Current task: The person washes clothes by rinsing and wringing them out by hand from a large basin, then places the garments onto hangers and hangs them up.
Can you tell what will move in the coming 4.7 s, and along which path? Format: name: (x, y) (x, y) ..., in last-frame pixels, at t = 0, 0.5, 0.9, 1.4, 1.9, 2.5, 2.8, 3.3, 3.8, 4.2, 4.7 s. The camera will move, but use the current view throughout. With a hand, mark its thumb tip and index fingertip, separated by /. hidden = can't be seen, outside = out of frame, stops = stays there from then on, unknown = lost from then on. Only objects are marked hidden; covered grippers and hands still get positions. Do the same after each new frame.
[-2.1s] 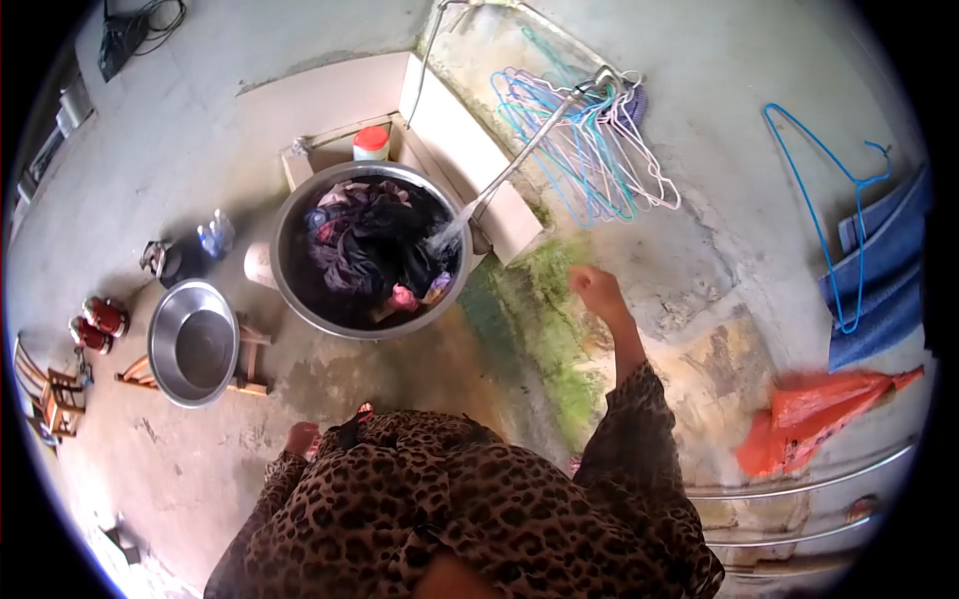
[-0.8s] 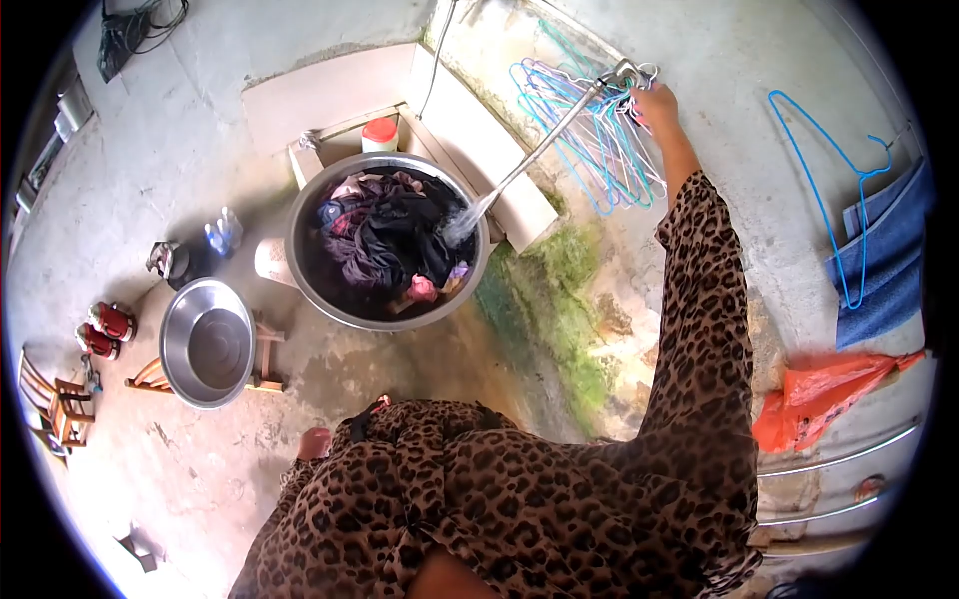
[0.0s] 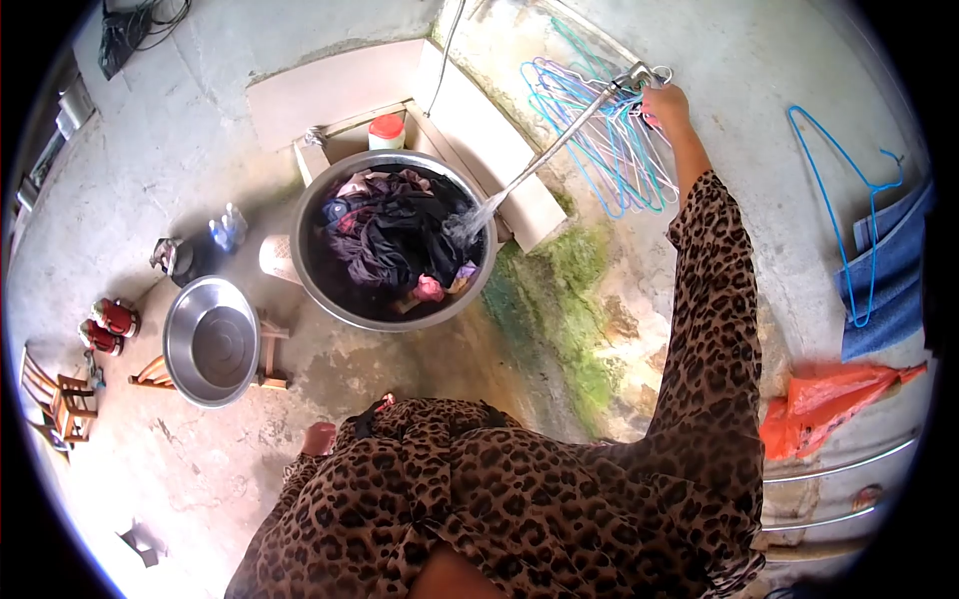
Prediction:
yellow garment: (408, 304) (408, 304) (408, 304) (408, 304) (408, 304) hidden hidden hidden hidden (457, 288) (424, 223)
pink garment: (429, 288) (429, 288) (429, 288) (429, 288) (429, 288) (423, 290) (423, 292) (424, 269) (427, 265) (419, 291) (410, 245)
left hand: (334, 430)/(336, 428) (327, 427)/(329, 426) (324, 410)/(326, 407) (309, 402)/(311, 400) (357, 268)/(343, 247) (397, 268)/(399, 238) (389, 267)/(391, 243) (384, 248)/(387, 237) (391, 242)/(398, 222) (391, 281)/(399, 259) (395, 236)/(424, 253)
right hand: (643, 87)/(646, 94) (606, 58)/(613, 64) (578, 37)/(583, 44) (469, 241)/(476, 235) (434, 258)/(455, 235) (424, 282)/(423, 268) (425, 272)/(427, 273) (423, 257)/(423, 245) (430, 272)/(439, 252) (430, 290)/(430, 282) (408, 229)/(410, 224)

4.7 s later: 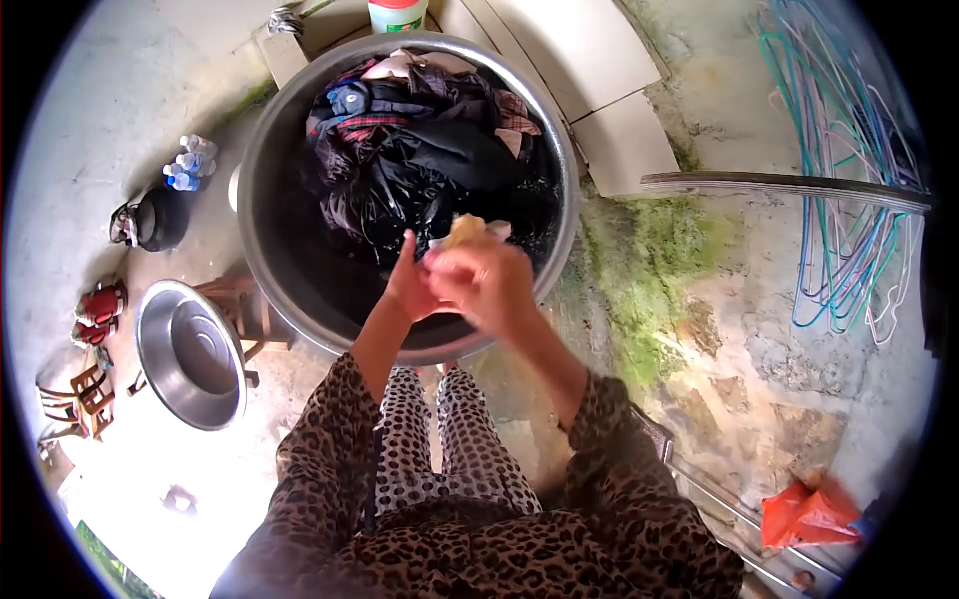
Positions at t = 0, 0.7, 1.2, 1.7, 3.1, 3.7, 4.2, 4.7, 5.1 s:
yellow garment: (468, 231) (401, 233) (424, 255) (322, 298) (320, 275) (360, 266) (389, 259) (339, 296) (355, 298)
pink garment: (439, 271) (407, 284) (402, 297) (338, 331) (313, 317) (379, 262) (377, 291) (371, 316) (386, 295)
lilac garment: hidden hidden (376, 262) (361, 257) (356, 254) (337, 252) (341, 289) (377, 270) (345, 293)
left hand: (410, 230)/(463, 251) (373, 252)/(383, 251) (376, 263)/(376, 277) (350, 245)/(379, 245) (322, 250)/(348, 230) (325, 262)/(333, 259) (338, 283)/(379, 276) (384, 285)/(371, 281) (353, 302)/(338, 302)
right hand: (437, 274)/(441, 261) (436, 240)/(443, 244) (419, 269)/(422, 268) (319, 337)/(332, 326) (305, 331)/(305, 306) (411, 262)/(414, 249) (388, 300)/(373, 284) (380, 312)/(385, 302) (423, 288)/(403, 267)

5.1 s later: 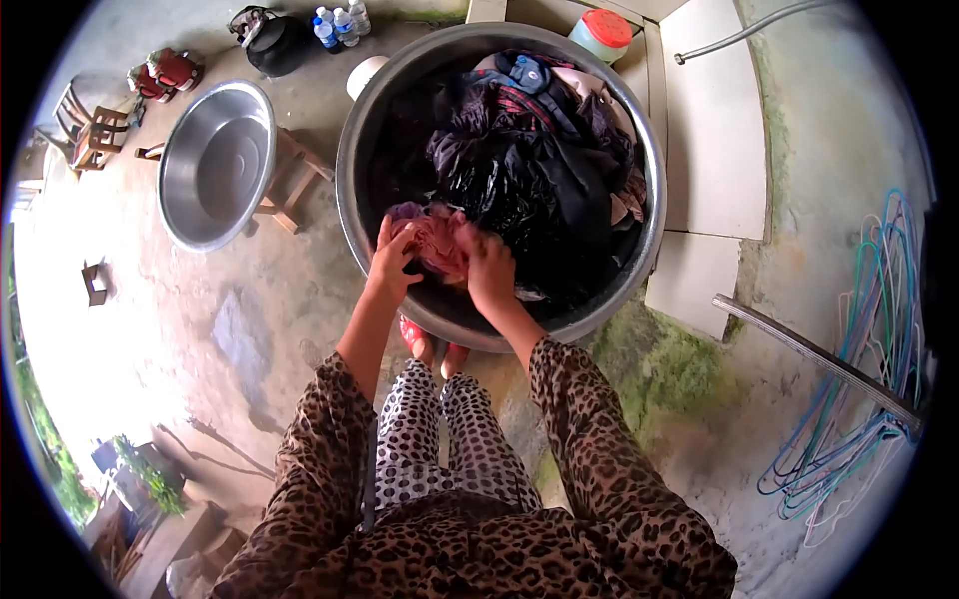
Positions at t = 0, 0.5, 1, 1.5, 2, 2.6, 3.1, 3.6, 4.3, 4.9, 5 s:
yellow garment: (418, 225) (429, 241) (403, 210) (500, 216) (512, 226) (538, 219) (527, 236) (522, 243) (547, 256) (533, 241) (533, 238)
pink garment: (439, 244) (373, 278) (363, 257) (442, 205) (455, 202) (476, 196) (508, 209) (453, 220) (500, 254) stops
lilac garment: (405, 216) hidden hidden hidden hidden (451, 275) stops
left hand: (414, 225)/(394, 217) (392, 218)/(430, 231) (416, 223)/(433, 216) (448, 249)/(432, 200) (463, 262)/(459, 215) (447, 211)/(446, 200) (448, 215)/(444, 208) (445, 272)/(450, 243) (491, 222)/(486, 223) (433, 195)/(448, 203) (433, 191)/(451, 200)
right hand: (470, 263)/(469, 234) (429, 285)/(413, 267) (423, 222)/(427, 215) (493, 261)/(489, 225) (496, 231)/(496, 215) (569, 199)/(572, 198) (540, 243)/(542, 217) (519, 248)/(521, 234) (616, 256)/(628, 229) (616, 256)/(609, 236) (615, 253)/(607, 233)

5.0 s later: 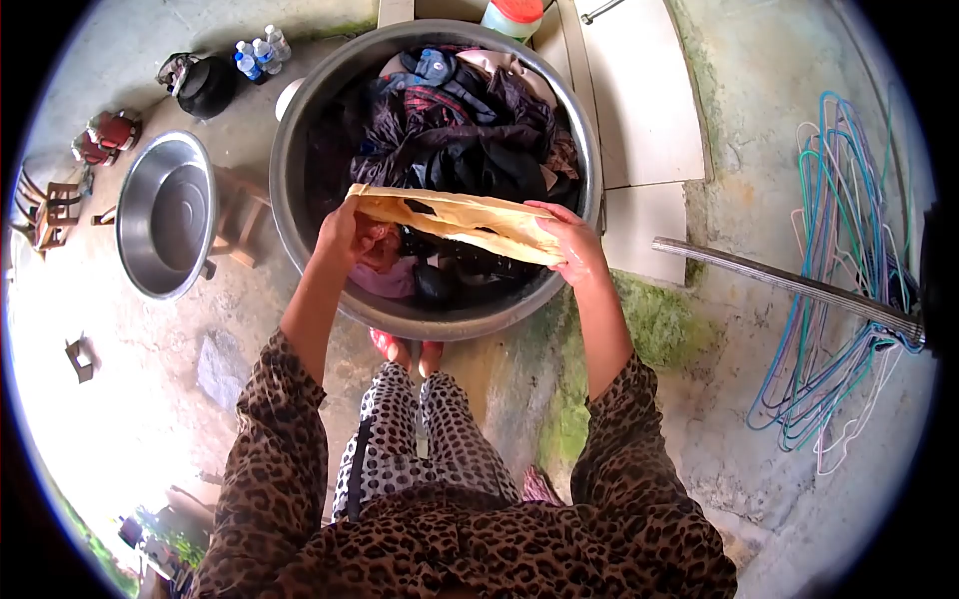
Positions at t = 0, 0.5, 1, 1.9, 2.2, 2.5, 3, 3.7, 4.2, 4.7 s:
yellow garment: (457, 222) (446, 223) (440, 251) (450, 233) (441, 231) (440, 242) (438, 237) (479, 208) (474, 254) (474, 238)
left hand: (357, 198)/(376, 203) (355, 193)/(373, 189) (411, 214)/(445, 231) (399, 178)/(408, 187) (366, 244)/(362, 239) (407, 261)/(417, 237) (382, 248)/(380, 228) (326, 181)/(338, 167) (366, 284)/(367, 269) (343, 227)/(349, 220)
right hand: (540, 219)/(530, 201) (528, 235)/(526, 226) (490, 236)/(475, 237) (477, 291)/(488, 286) (519, 264)/(512, 248) (466, 264)/(466, 251) (495, 253)/(488, 245) (592, 260)/(610, 235) (575, 232)/(577, 242) (591, 245)/(580, 241)

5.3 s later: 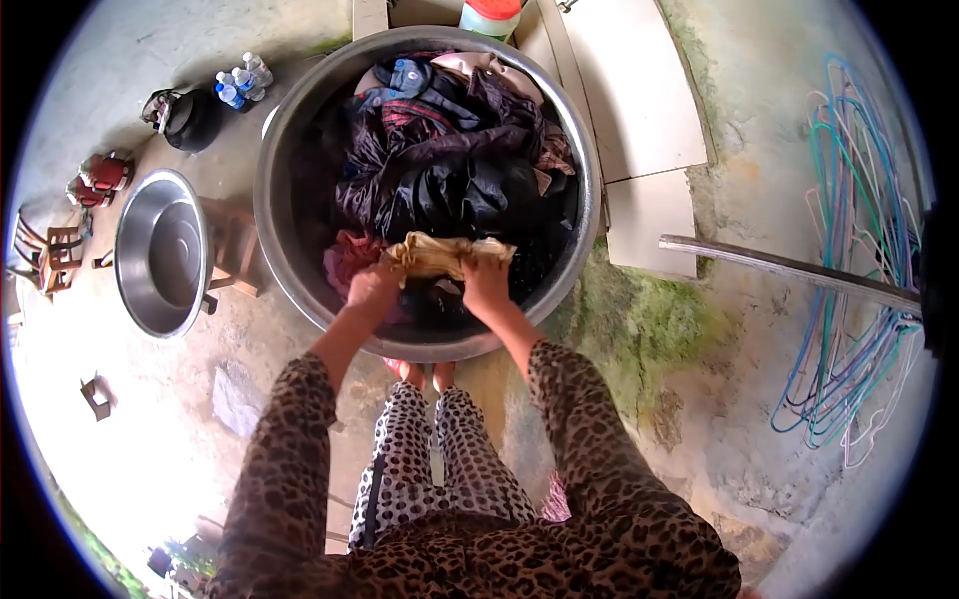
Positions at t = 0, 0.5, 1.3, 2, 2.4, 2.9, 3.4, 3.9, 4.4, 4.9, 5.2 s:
yellow garment: (442, 256) (426, 261) (458, 249) (452, 319) (458, 314) (493, 320) (456, 293) (505, 490) (454, 320) (380, 497) hidden
left hand: (393, 282)/(398, 272) (344, 245)/(349, 246) (410, 249)/(400, 224) (426, 265)/(469, 282) (446, 264)/(498, 272) (481, 298)/(528, 296) (487, 318)/(449, 303) (458, 491)/(573, 520) (479, 342)/(449, 320) (321, 502)/(422, 570) unknown
right hand: (466, 274)/(465, 255) (500, 264)/(502, 259) (458, 254)/(470, 238) (462, 332)/(459, 299) (466, 265)/(466, 238) (506, 230)/(472, 198) (438, 225)/(459, 219) (687, 356)/(587, 209) (445, 270)/(444, 271) (554, 405)/(346, 238) unknown

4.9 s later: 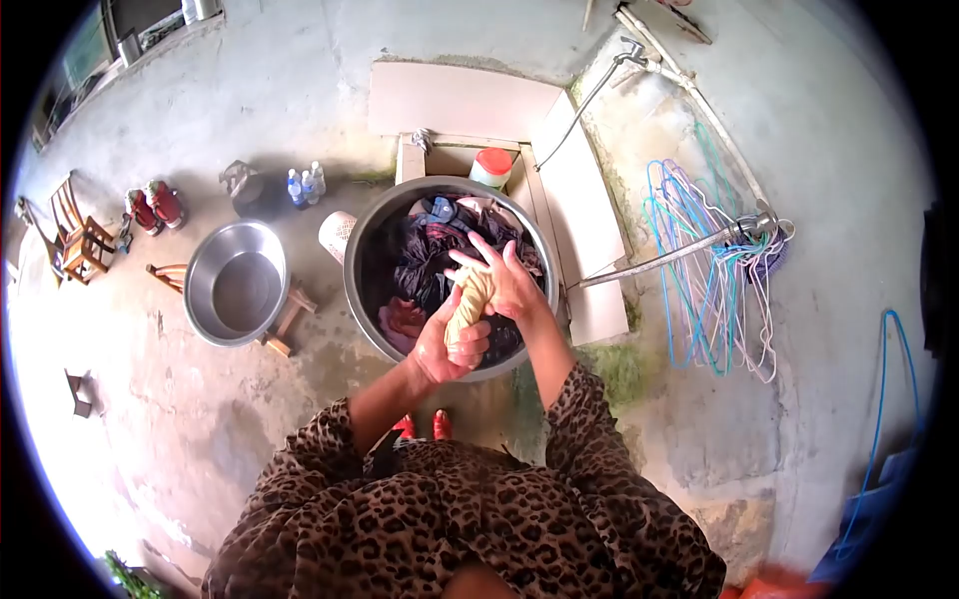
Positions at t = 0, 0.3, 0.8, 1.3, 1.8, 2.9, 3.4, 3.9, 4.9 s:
yellow garment: (470, 301) (490, 293) (462, 303) (459, 322) (522, 316) (484, 315) (464, 317) (469, 295) (488, 314)
left hand: (456, 290)/(486, 313) (468, 273)/(512, 294) (485, 317)/(478, 330) (472, 323)/(466, 335) (490, 311)/(529, 348) (507, 326)/(495, 335) (480, 324)/(462, 317) (470, 302)/(481, 311) (512, 322)/(496, 334)
right hand: (518, 242)/(469, 234) (555, 247)/(524, 199) (445, 251)/(447, 262) (444, 266)/(456, 283) (597, 290)/(505, 186) (467, 271)/(462, 281) (454, 274)/(453, 282) (479, 226)/(457, 239) (489, 231)/(477, 234)

